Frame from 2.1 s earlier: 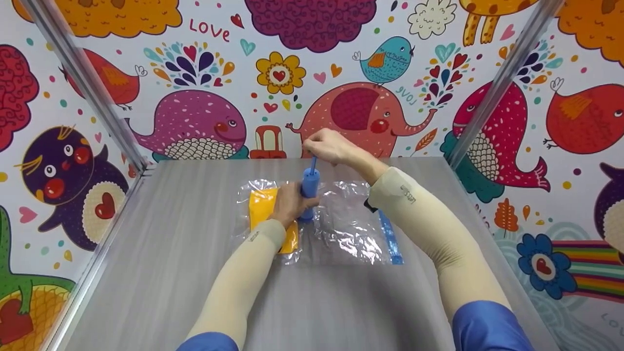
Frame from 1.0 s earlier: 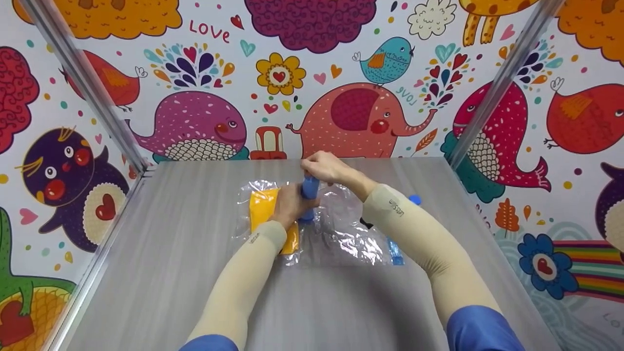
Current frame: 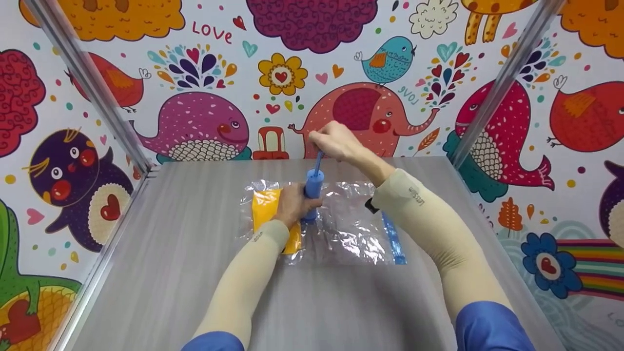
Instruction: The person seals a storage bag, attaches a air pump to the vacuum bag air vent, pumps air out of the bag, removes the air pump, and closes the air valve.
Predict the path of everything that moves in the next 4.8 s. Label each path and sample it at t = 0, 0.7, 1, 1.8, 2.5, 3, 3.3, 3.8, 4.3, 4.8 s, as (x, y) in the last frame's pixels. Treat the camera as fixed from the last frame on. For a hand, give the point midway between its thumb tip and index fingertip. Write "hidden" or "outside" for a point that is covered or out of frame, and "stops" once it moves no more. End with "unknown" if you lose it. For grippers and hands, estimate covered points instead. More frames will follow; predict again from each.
right hand: (316, 150) (325, 130) (324, 125) (321, 128) (315, 145) (312, 159) (311, 165) (310, 173) stops

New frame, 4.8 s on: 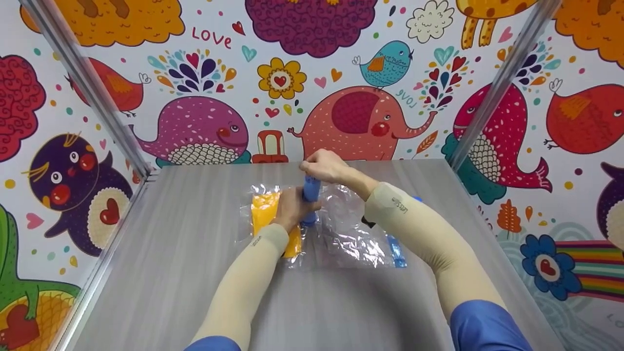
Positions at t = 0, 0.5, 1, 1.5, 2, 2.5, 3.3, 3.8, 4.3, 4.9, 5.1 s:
right hand: (308, 175) (307, 166) (312, 156) (314, 152) (313, 152) (311, 158) (308, 171) (307, 177) (307, 178) (306, 167) (307, 160)

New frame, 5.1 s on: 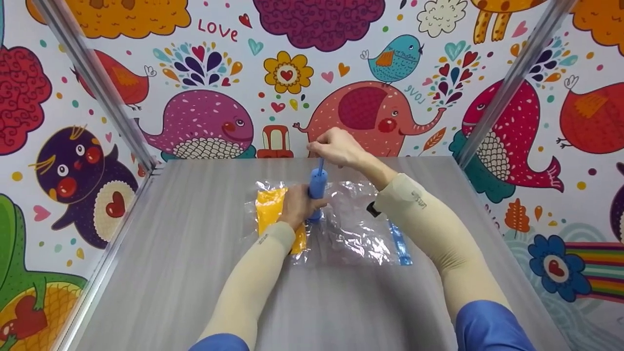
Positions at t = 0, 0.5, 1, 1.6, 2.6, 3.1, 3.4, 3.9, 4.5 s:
right hand: (313, 157) (318, 148) (319, 145) (318, 149) (312, 170) (309, 174) (309, 174) (309, 173) (314, 161)

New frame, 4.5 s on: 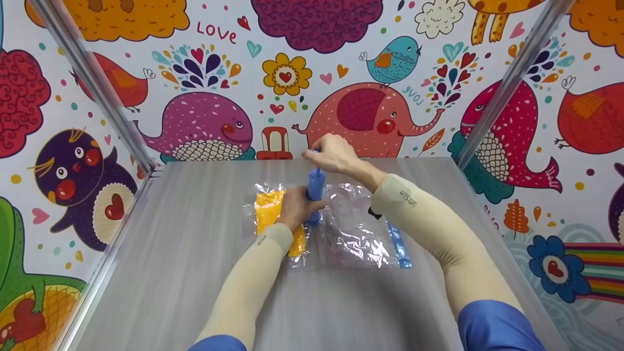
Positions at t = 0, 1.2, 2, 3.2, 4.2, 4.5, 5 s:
right hand: (312, 162) (312, 162) (309, 173) (305, 170) (318, 148) (318, 143) (321, 139)

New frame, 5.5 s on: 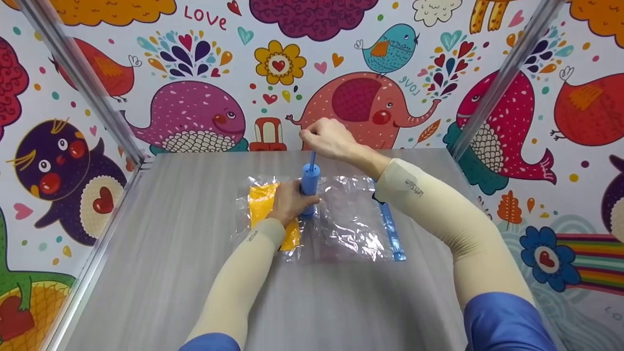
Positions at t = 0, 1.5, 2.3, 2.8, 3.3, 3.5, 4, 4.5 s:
right hand: (309, 144) (303, 164) (307, 146) (306, 149) (301, 166) (301, 170) (300, 171) (302, 182)

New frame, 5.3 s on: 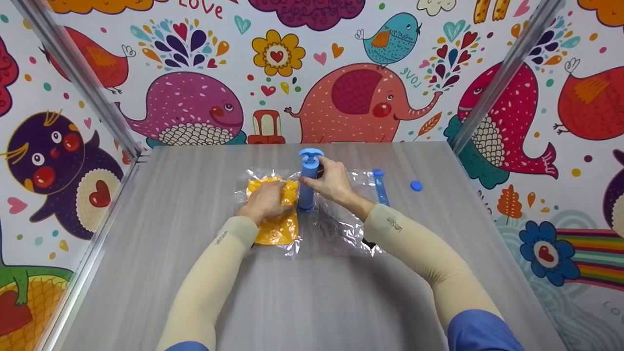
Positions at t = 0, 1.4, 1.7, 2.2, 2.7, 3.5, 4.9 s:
left hand: (289, 200) (287, 213) stops

